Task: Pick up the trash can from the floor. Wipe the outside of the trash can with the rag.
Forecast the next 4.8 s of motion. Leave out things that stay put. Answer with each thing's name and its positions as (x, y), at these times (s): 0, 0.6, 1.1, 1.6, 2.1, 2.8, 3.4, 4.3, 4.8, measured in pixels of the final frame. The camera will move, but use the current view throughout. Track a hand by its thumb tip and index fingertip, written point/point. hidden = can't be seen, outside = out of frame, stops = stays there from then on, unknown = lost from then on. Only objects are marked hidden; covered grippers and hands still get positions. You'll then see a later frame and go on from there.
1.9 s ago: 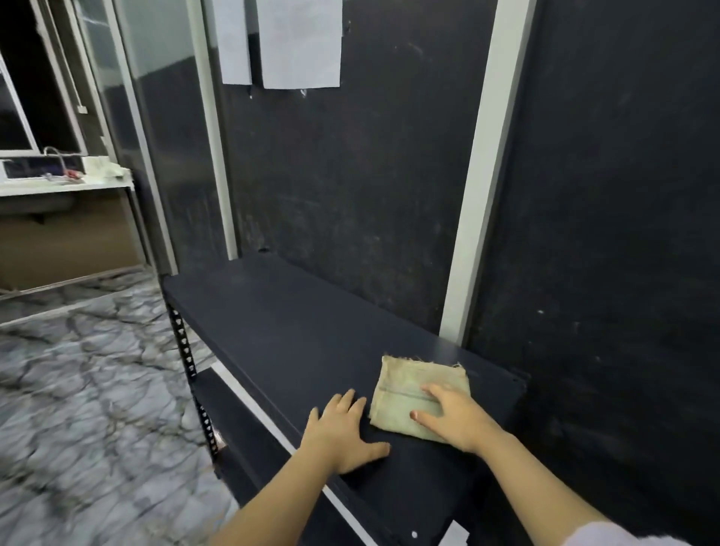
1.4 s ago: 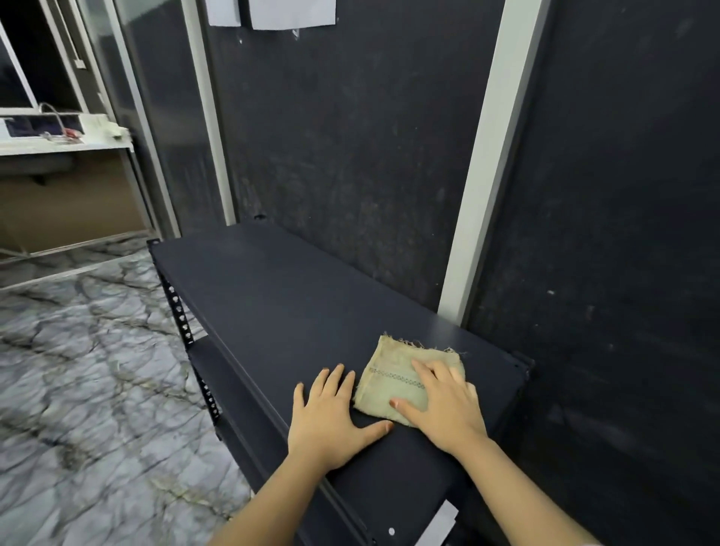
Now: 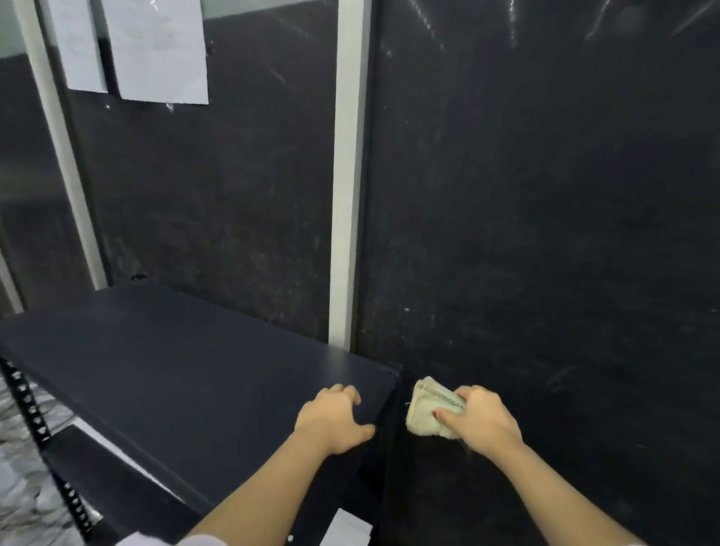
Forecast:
pale green-gray rag: (434, 410) (532, 514) outside outside outside outside outside outside outside
left hand: (376, 424)/(360, 397) (483, 507)/(471, 467) outside outside outside outside outside outside outside
right hand: (437, 410)/(446, 411) (542, 519)/(551, 522) outside outside outside outside outside outside outside

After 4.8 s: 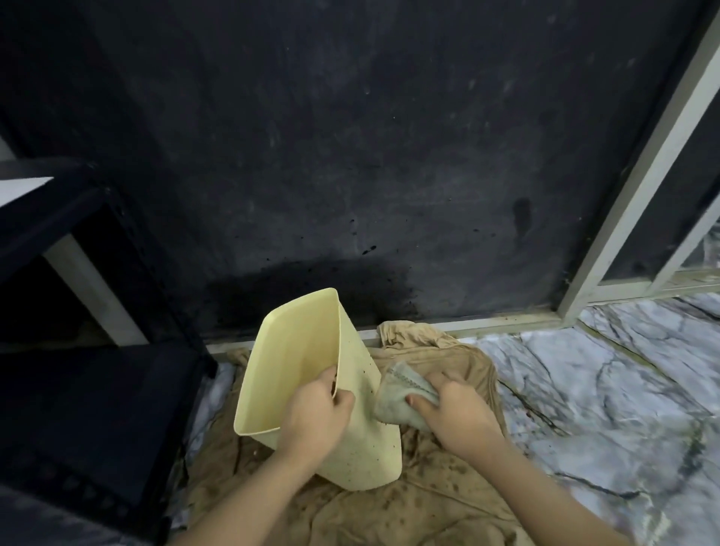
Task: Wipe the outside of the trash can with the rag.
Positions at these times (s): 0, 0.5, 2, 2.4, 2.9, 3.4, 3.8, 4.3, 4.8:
pale green-gray rag: (402, 396) (386, 432) (392, 422) (437, 441) (375, 417) (409, 421) (445, 444) (387, 427) (407, 401)
yellow plastic trash can: (323, 388) (337, 431) (342, 423) (342, 424) (346, 422) (346, 423) (356, 417) (353, 430) (351, 435)
left hand: (342, 384)/(349, 369) (336, 440)/(348, 418) (321, 421)/(337, 425) (322, 424)/(337, 438) (348, 431)/(357, 442) (340, 429)/(346, 426) (359, 422)/(364, 385) (353, 412)/(365, 411) (345, 418)/(359, 417)
right hand: (409, 386)/(418, 378) (393, 425)/(399, 423) (400, 427)/(399, 418) (443, 450)/(449, 442) (380, 426)/(381, 415) (414, 427)/(418, 412) (446, 459)/(447, 452) (377, 446)/(384, 438) (407, 402)/(409, 397)

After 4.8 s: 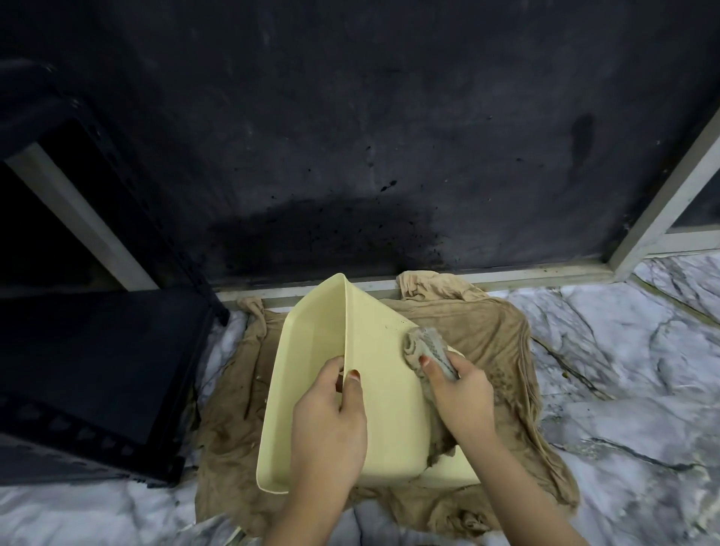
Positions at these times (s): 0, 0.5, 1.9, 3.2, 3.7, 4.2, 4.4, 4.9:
pale green-gray rag: (426, 355) (464, 408) (431, 394) (454, 387) (397, 319) (473, 379) (486, 401) (441, 380)
yellow plastic trash can: (363, 388) (363, 394) (352, 410) (363, 403) (369, 403) (365, 405) (366, 412) (360, 431)
left hand: (351, 370)/(368, 370) (348, 373)/(364, 364) (310, 349)/(330, 358) (339, 345)/(360, 346) (350, 346)/(369, 344) (344, 351)/(356, 340) (337, 360)/(358, 320) (348, 321)/(343, 340)
right hand: (427, 356)/(430, 350) (460, 418)/(464, 416) (429, 411)/(439, 397) (453, 393)/(460, 388) (396, 319)/(399, 315) (474, 376)/(482, 377) (484, 400)/(492, 400) (435, 395)/(443, 380)

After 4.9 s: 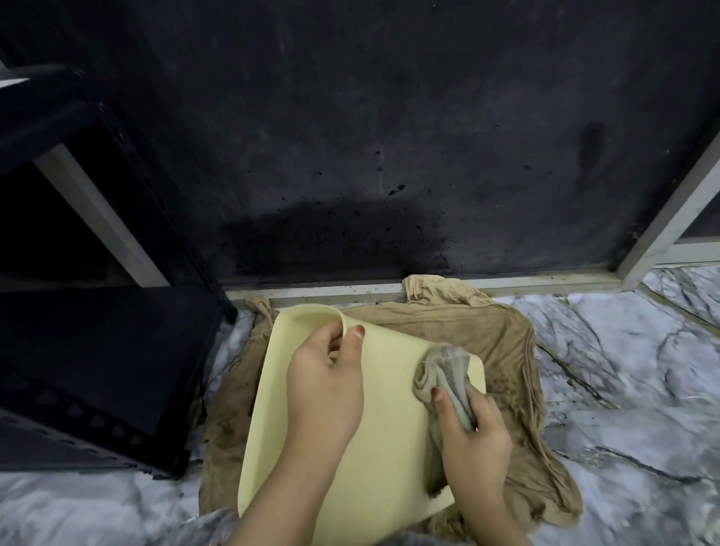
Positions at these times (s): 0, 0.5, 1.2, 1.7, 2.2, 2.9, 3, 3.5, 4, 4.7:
pale green-gray rag: (443, 381) (436, 340) (464, 349) (453, 346) (494, 372) (393, 347) (400, 344) (483, 376) (393, 349) (479, 383)
yellow plastic trash can: (362, 426) (360, 402) (364, 403) (365, 401) (369, 398) (363, 387) (360, 387) (361, 384) (365, 382) (367, 388)
left hand: (353, 317)/(347, 337) (365, 331)/(377, 346) (375, 335)/(383, 331) (369, 337)/(385, 336) (377, 334)/(370, 298) (344, 337)/(363, 360) (337, 336)/(355, 360) (341, 338)/(361, 340) (355, 343)/(371, 348) (357, 344)/(371, 322)
right hand: (437, 394)/(446, 381) (433, 335)/(432, 335) (461, 346)/(456, 355) (450, 339)/(450, 360) (492, 370)/(493, 392) (393, 354)/(393, 350) (404, 346)/(402, 348) (482, 375)/(484, 386) (393, 361)/(390, 358) (479, 384)/(480, 391)

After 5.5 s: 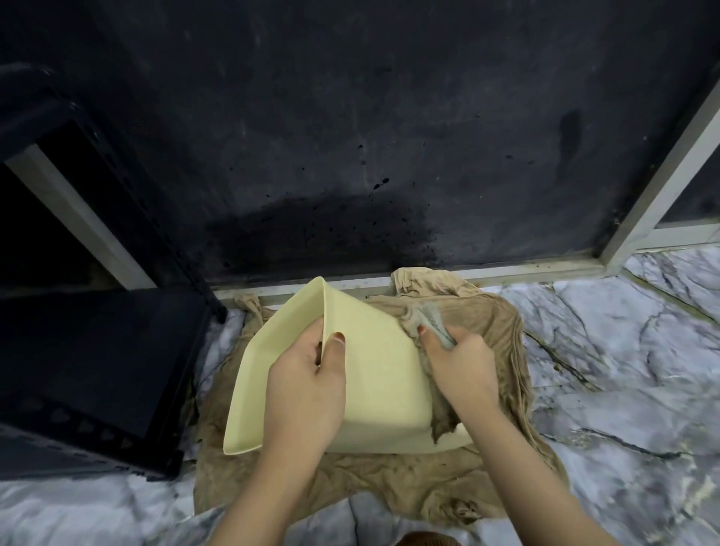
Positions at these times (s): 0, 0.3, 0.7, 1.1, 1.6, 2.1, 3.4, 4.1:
pale green-gray rag: (425, 329) (482, 365) (407, 328) (429, 322) (483, 369) (455, 381) (403, 339) (461, 375)
yellow plastic trash can: (347, 375) (353, 375) (355, 376) (350, 376) (358, 379) (342, 402) (365, 394) (348, 404)
left hand: (334, 331)/(355, 324) (347, 330)/(361, 314) (366, 334)/(381, 316) (348, 337)/(361, 317) (350, 357)/(369, 312) (334, 318)/(322, 296) (347, 326)/(334, 335) (325, 340)/(331, 334)
right hand: (425, 325)/(432, 327) (482, 360)/(493, 369) (407, 332)/(410, 332) (428, 318)/(431, 327) (484, 369)/(490, 370) (456, 396)/(458, 382) (403, 348)/(402, 346) (459, 378)/(457, 383)

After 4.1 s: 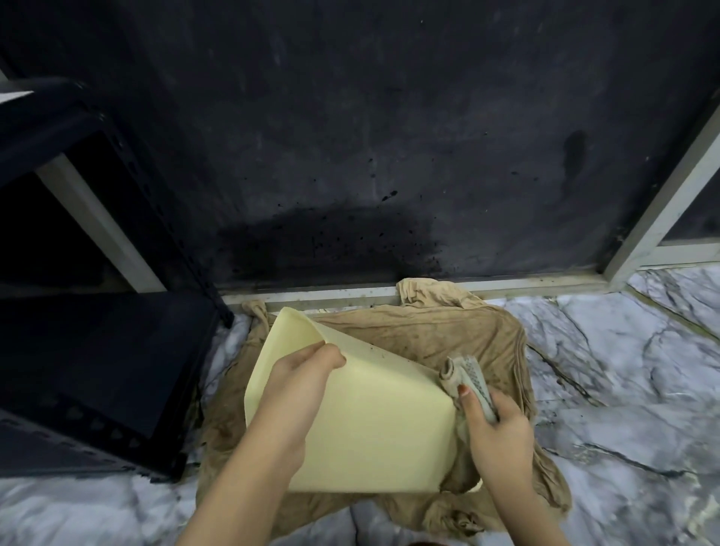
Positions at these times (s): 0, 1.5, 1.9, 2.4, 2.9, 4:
pale green-gray rag: (465, 385) (451, 409) (365, 361) (450, 394) (455, 421) (469, 420)
yellow plastic trash can: (354, 409) (358, 381) (351, 382) (352, 387) (355, 391) (358, 382)
left hand: (334, 345)/(339, 340) (351, 361)/(377, 353) (333, 366)/(358, 353) (336, 371)/(357, 362) (339, 354)/(355, 346) (348, 360)/(360, 350)
right hand: (462, 388)/(461, 392) (452, 417)/(454, 418) (364, 369)/(360, 364) (450, 396)/(453, 397) (451, 430)/(462, 424) (467, 421)/(475, 429)

